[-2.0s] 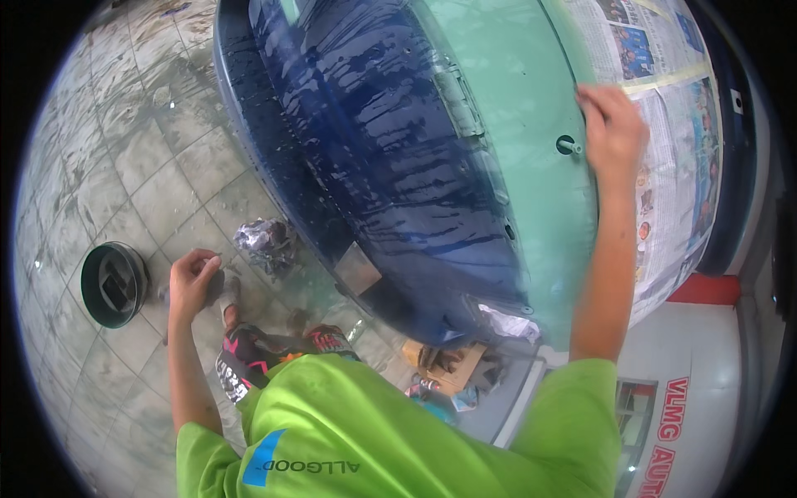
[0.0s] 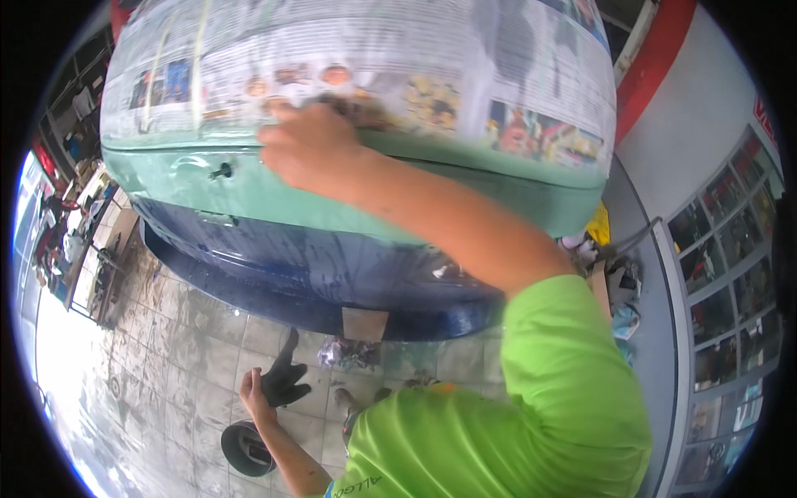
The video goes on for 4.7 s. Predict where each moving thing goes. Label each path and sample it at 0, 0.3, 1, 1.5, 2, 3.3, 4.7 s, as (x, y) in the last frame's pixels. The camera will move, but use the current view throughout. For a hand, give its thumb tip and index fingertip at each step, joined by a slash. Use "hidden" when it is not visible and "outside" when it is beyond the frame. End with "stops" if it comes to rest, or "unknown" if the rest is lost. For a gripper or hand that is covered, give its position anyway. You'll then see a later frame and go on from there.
dark gray cloth: (284, 377) (331, 402) (341, 374) (350, 417) (353, 379) (356, 392) hidden
small dark piece of sandpaper: (331, 105) (362, 111) (433, 130) (346, 163) hidden hidden hidden
left hand: (253, 369)/(259, 369) (280, 375)/(285, 375) (303, 366)/(298, 366) (323, 386)/(319, 385) (317, 373)/(316, 372) (321, 384)/(317, 384) (258, 416)/(262, 419)
right hand: (280, 162)/(282, 161) (572, 197)/(562, 187) (384, 185)/(380, 184) (555, 184)/(546, 179) (386, 186)/(384, 189) (603, 184)/(602, 180) (352, 109)/(345, 101)

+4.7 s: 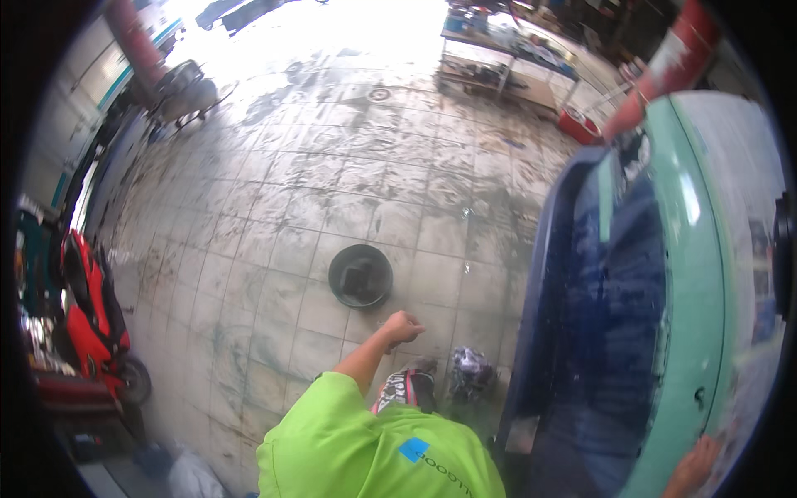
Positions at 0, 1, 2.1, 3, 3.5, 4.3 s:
dark gray cloth: hidden (413, 341) (431, 340) (408, 335) (384, 292) (568, 263)
small dark piece of sandpaper: hidden hidden (714, 411) (457, 426) hidden hidden
left hand: (424, 329)/(417, 327) (426, 331)/(421, 332) (446, 326)/(439, 325) (403, 315)/(400, 306) (389, 276)/(391, 268) (551, 210)/(558, 197)
right hand: (703, 443)/(710, 432) (712, 402)/(716, 398) (713, 402)/(716, 401) (463, 405)/(458, 409) (378, 312)/(404, 299) (563, 307)/(571, 301)

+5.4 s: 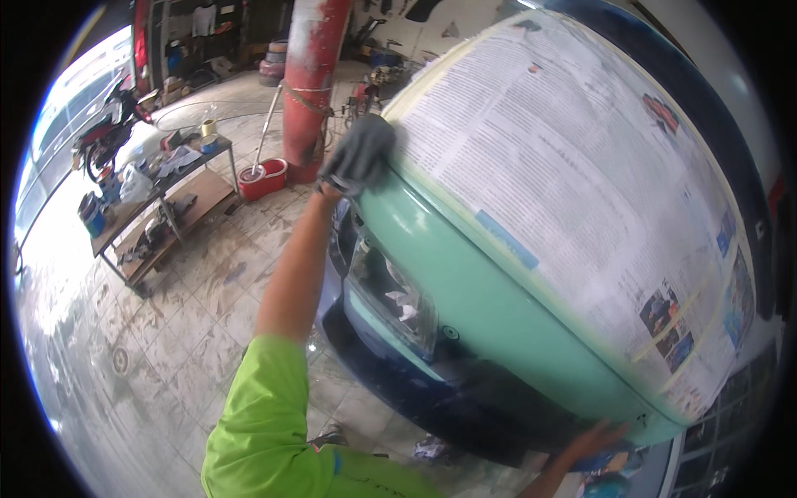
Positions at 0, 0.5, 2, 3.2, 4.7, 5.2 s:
dark gray cloth: (364, 152) (543, 337) (621, 401) (616, 415) (669, 426) (640, 447)
left hand: (370, 149)/(375, 128) (553, 336)/(546, 285) (499, 387)/(504, 378) (653, 441)/(658, 423) (652, 452)/(643, 429) (644, 464)/(637, 433)
right hand: (611, 420)/(627, 422) (596, 424)/(615, 424) (591, 397)/(605, 394) (592, 428)/(610, 412) (659, 427)/(666, 424) (673, 415)/(678, 414)

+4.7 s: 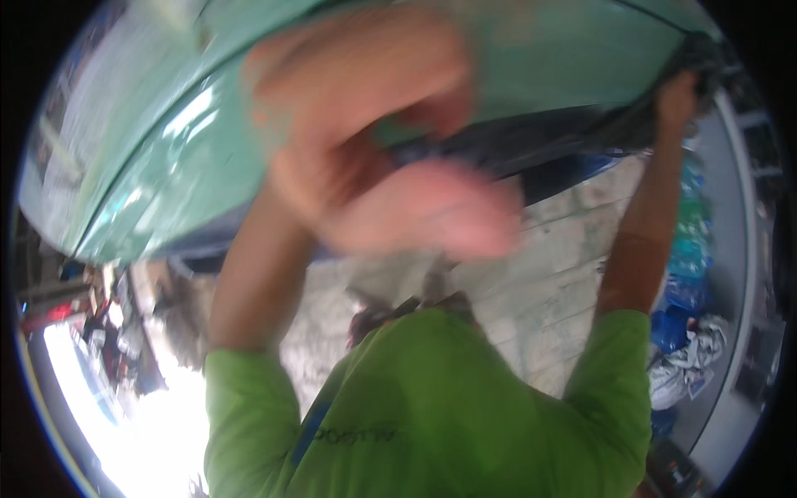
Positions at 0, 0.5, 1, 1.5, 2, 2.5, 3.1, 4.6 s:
dark gray cloth: (682, 65) (663, 112) (664, 137) (460, 308) (376, 321) (364, 332) (352, 332) (315, 318)
left hand: (473, 220)/(434, 94) (464, 301)/(401, 127) (87, 260)/(123, 119) (408, 290)/(410, 281) (391, 335)/(394, 333) (362, 353)/(362, 349) (342, 337)/(344, 333) (304, 327)/(305, 313)
right hand: (664, 70)/(674, 63) (680, 49)/(688, 48) (699, 144)/(697, 146) (466, 289)/(455, 292) (392, 283)/(396, 285) (376, 271)/(376, 268) (409, 275)/(405, 275) (406, 84)/(416, 82)

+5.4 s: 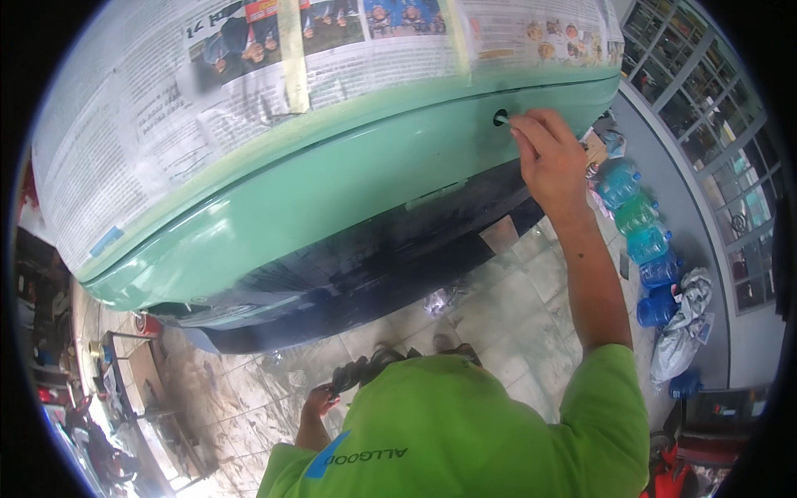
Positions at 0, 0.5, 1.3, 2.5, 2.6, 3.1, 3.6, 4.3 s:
dark gray cloth: (352, 373) (344, 393) (355, 384) (350, 385) (350, 386) (363, 363) (407, 353) hidden
left hand: (334, 393)/(338, 383) (335, 401)/(338, 394) (337, 398)/(343, 393) (338, 402)/(346, 395) (339, 402)/(346, 395) (339, 371)/(343, 370) (492, 440)/(485, 416) (484, 417)/(513, 414)
right hand: (520, 131)/(517, 122) (531, 134)/(518, 122) (502, 119)/(519, 120) (486, 124)/(509, 127) (490, 119)/(512, 127) (498, 123)/(522, 132) (505, 124)/(512, 114) (503, 109)/(520, 103)

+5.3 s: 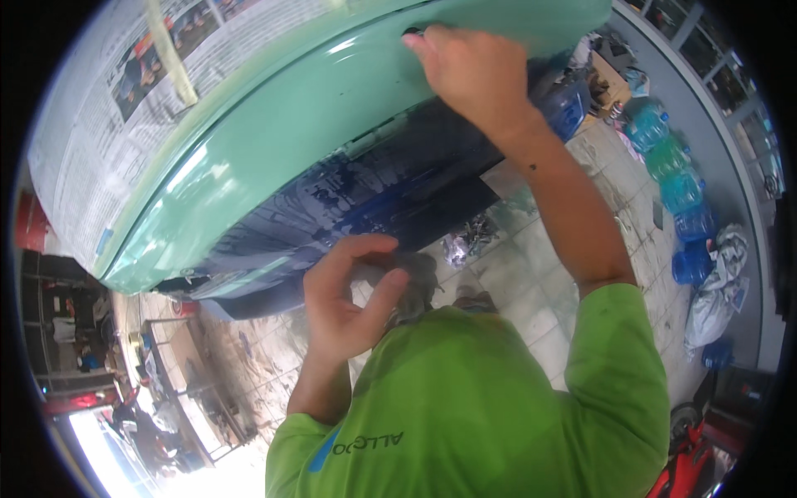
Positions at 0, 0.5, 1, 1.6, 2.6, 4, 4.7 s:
dark gray cloth: (410, 279) (438, 222) (445, 132) (338, 227) (438, 199) (278, 275) (289, 328)
left hand: (389, 271)/(384, 246) (459, 285)/(471, 260) (376, 347)/(376, 327) (314, 346)/(313, 336) (316, 350)/(321, 340) (280, 339)/(286, 332) (230, 303)/(205, 288)
right hand: (413, 50)/(447, 60) (472, 192)/(440, 192) (468, 107)/(480, 111) (342, 195)/(369, 191) (445, 182)/(462, 180) (286, 249)/(298, 234) (276, 316)/(283, 310)

